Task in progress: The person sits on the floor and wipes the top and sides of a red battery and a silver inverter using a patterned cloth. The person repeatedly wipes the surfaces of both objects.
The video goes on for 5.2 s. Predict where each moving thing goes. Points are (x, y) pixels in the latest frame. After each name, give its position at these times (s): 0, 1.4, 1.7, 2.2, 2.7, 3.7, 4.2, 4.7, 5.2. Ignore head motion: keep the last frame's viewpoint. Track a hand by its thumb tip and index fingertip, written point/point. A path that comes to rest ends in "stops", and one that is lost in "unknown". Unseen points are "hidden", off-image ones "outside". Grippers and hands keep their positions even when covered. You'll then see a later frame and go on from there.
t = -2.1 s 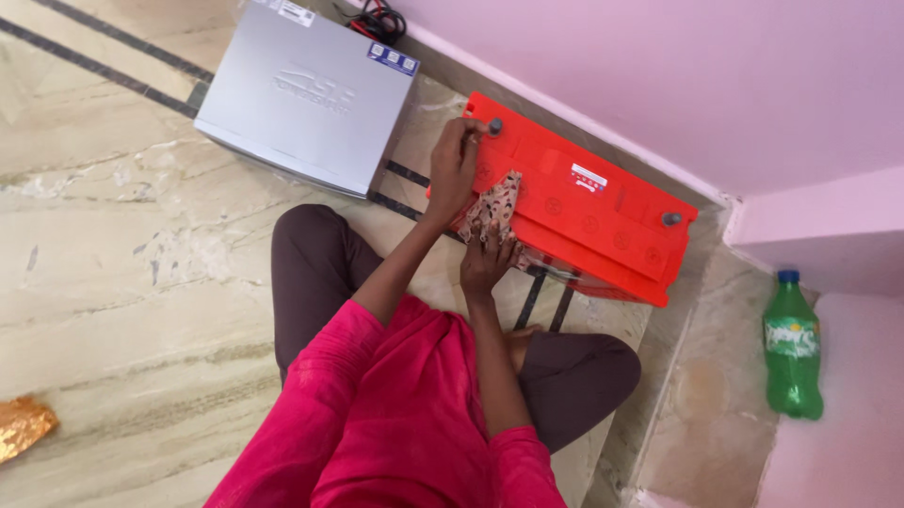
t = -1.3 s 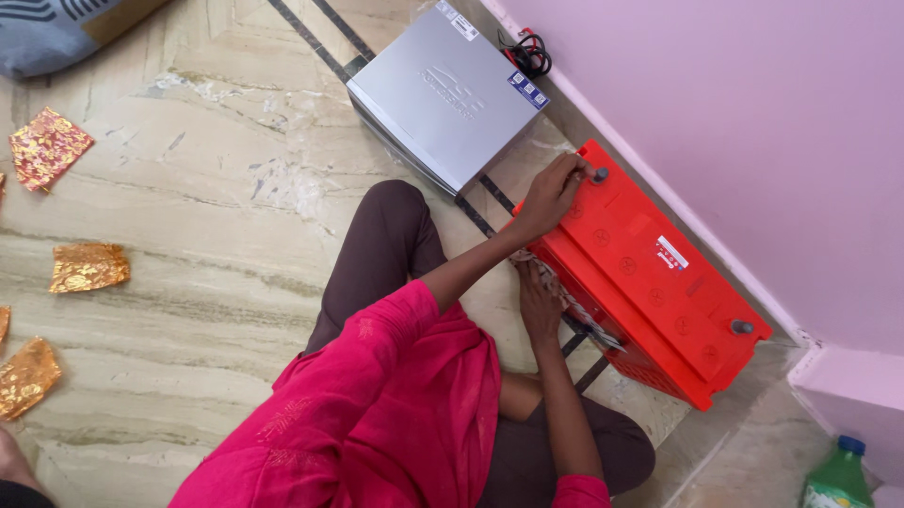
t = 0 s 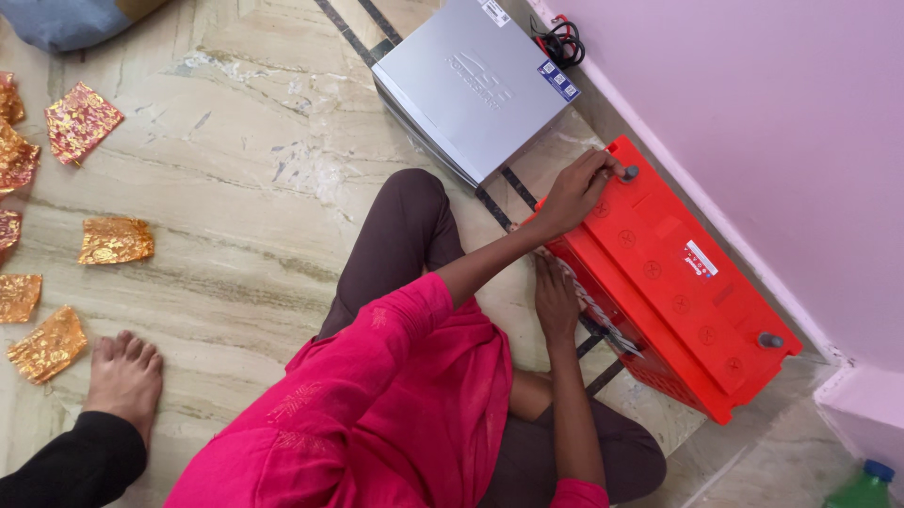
patterned beige and red cloth: (562, 275) hidden hidden (599, 372) (543, 342) (489, 135) (517, 85) (483, 159) (459, 30)
left hand: (605, 172)/(613, 167) (604, 179)/(616, 176) (601, 183)/(612, 179) (607, 187)/(619, 183) (549, 295)/(564, 280) (526, 147)/(537, 109) (536, 91)/(544, 60) (496, 181)/(516, 158) (481, 31)/(483, 10)
right hand: (543, 279)/(542, 257) (593, 332)/(580, 306) (543, 276)/(541, 253) (559, 340)/(571, 322) (545, 332)/(556, 321) (560, 201)/(568, 179) (518, 187)/(535, 136) (528, 172)/(531, 163) (530, 160)/(545, 125)

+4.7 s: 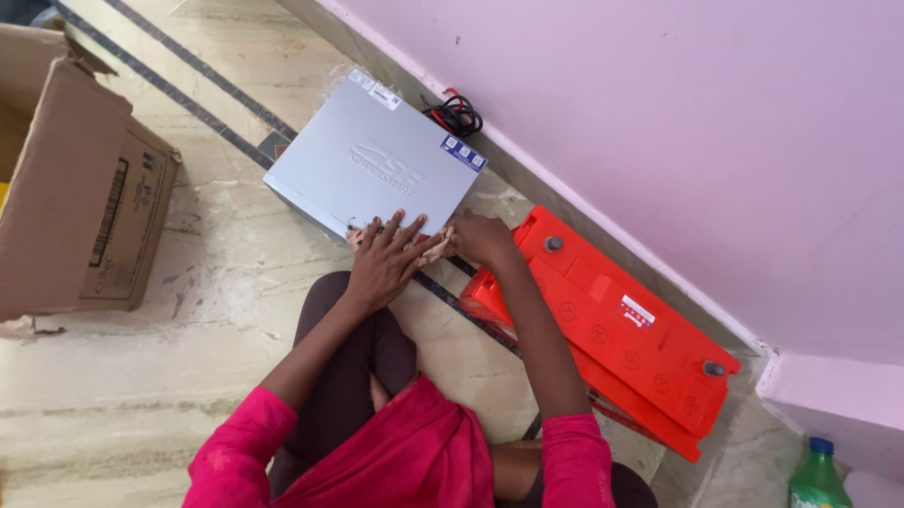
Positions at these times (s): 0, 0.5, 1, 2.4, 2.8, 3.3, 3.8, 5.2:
patterned beige and red cloth: (405, 241) (350, 103) (403, 231) (423, 221) (418, 224) (419, 225) (425, 214) (346, 130)
left hand: (424, 260)/(439, 234) (373, 102)/(371, 79) (432, 241)/(435, 211) (453, 227)/(455, 200) (449, 229)/(452, 204) (452, 229)/(454, 203) (453, 225)/(454, 200) (375, 122)/(363, 93)
right hand: (455, 238)/(456, 226) (454, 227)/(461, 188) (456, 220)/(458, 188) (461, 228)/(459, 200) (457, 226)/(452, 206) (458, 225)/(450, 199) (459, 217)/(454, 200) (456, 228)/(449, 205)

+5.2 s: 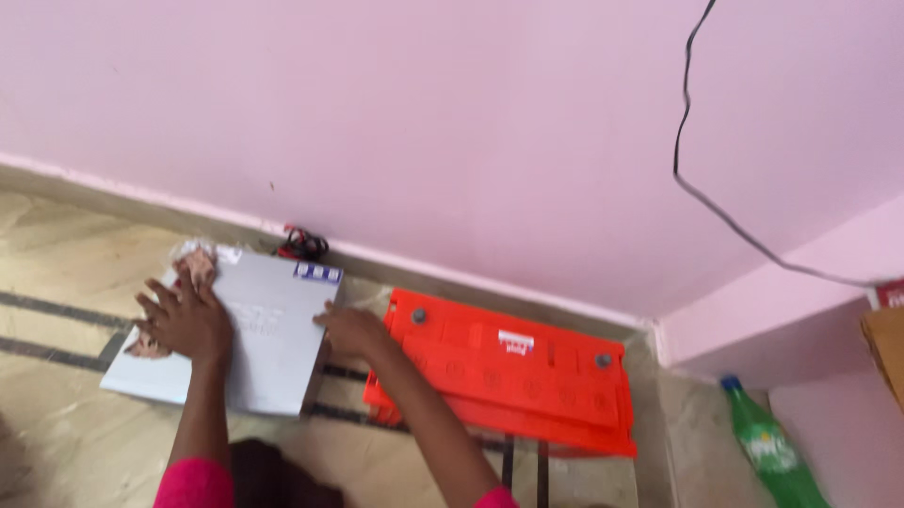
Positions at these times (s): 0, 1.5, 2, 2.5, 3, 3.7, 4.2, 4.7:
patterned beige and red cloth: (174, 302) (278, 302) (243, 329) (248, 288) (261, 342) (185, 284) (265, 354) (138, 352)
left hand: (203, 282)/(179, 262) (306, 294)/(302, 270) (246, 337)/(228, 322) (276, 275)/(263, 253) (298, 333)/(300, 305) (221, 262)/(210, 243) (305, 349)/(303, 319) (162, 332)/(136, 315)
right hand: (331, 336)/(315, 319) (342, 307)/(331, 292) (346, 303)/(330, 290) (333, 307)/(323, 276) (327, 306)/(315, 277) (324, 308)/(312, 295) (325, 313)/(318, 304) (321, 313)/(316, 308)

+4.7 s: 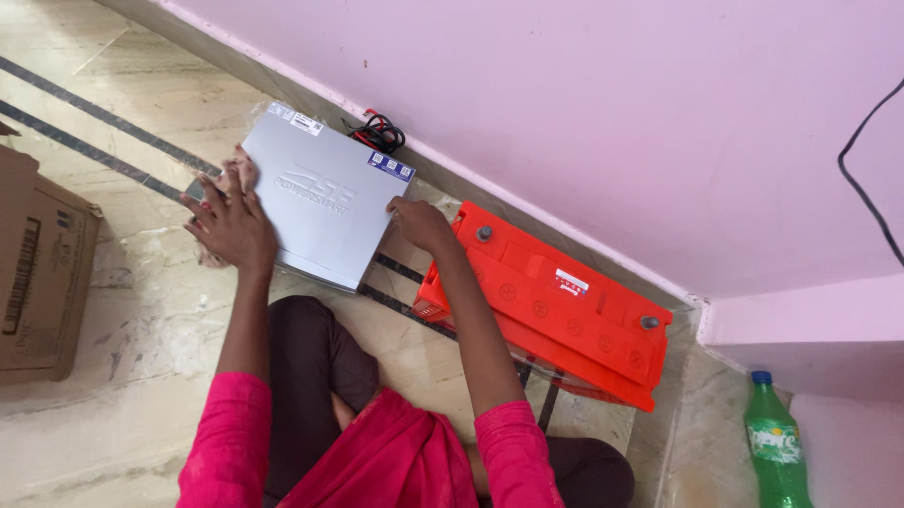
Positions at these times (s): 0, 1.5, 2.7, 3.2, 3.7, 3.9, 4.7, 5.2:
patterned beige and red cloth: (229, 202) (358, 262) (369, 248) (363, 244) (351, 235) (351, 233) (366, 256) (326, 244)
left hand: (252, 190)/(233, 167) (346, 261)/(354, 242) (347, 266)/(353, 251) (349, 267)/(345, 239) (361, 255)/(333, 229) (328, 253)/(331, 239) (340, 298)/(327, 216) (255, 259)/(254, 211)
right hand: (394, 217)/(390, 211) (366, 240)/(358, 230) (376, 227)/(368, 223) (367, 219)/(367, 221) (371, 237)/(355, 223) (380, 218)/(372, 194) (377, 224)/(370, 216) (389, 200)/(399, 190)

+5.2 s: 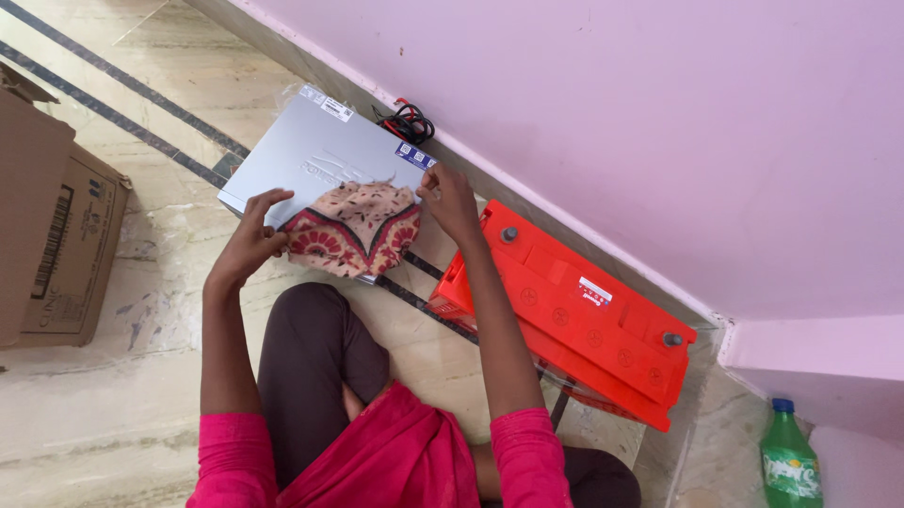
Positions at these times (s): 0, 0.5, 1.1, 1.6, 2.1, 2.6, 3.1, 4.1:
patterned beige and red cloth: (353, 229) (363, 233) (397, 252) (342, 235) (332, 180) (370, 186) (375, 179) (273, 182)
left hand: (284, 237)/(287, 190) (334, 206)/(321, 202) (396, 276)/(429, 212) (291, 198)/(291, 163) (362, 172)/(320, 141) (410, 196)/(390, 159) (413, 185)/(409, 151) (269, 147)/(270, 181)
right hand: (418, 190)/(429, 182) (400, 230)/(389, 206) (460, 190)/(448, 177) (444, 184)/(440, 183) (427, 197)/(423, 194) (428, 200)/(427, 185) (432, 202)/(430, 183) (422, 205)/(421, 205)

